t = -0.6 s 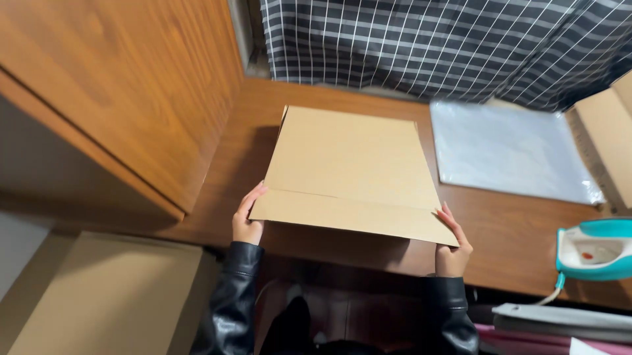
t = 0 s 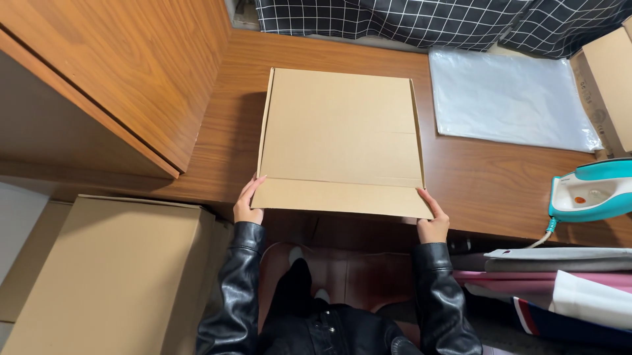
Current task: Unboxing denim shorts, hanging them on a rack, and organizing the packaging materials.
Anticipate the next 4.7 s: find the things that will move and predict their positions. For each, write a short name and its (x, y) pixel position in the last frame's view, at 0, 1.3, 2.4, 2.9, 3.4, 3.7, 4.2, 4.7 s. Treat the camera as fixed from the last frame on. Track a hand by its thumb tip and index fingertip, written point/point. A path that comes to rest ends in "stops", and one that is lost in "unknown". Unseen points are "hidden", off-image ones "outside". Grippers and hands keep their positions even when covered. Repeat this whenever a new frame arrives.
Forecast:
flat brown cardboard box: (342, 138) (344, 142) (330, 150) (300, 161) (188, 215) (29, 329) outside outside
left hand: (257, 203)/(263, 176) (292, 221)/(265, 176) (270, 213)/(251, 189) (215, 233)/(211, 223) (123, 326)/(123, 311) outside outside outside
right hand: (424, 215)/(420, 186) (415, 203)/(426, 177) (405, 191)/(405, 188) (399, 220)/(391, 204) (299, 279)/(292, 242) (205, 311)/(191, 279) (103, 287)/(105, 272) (142, 249)/(143, 241)

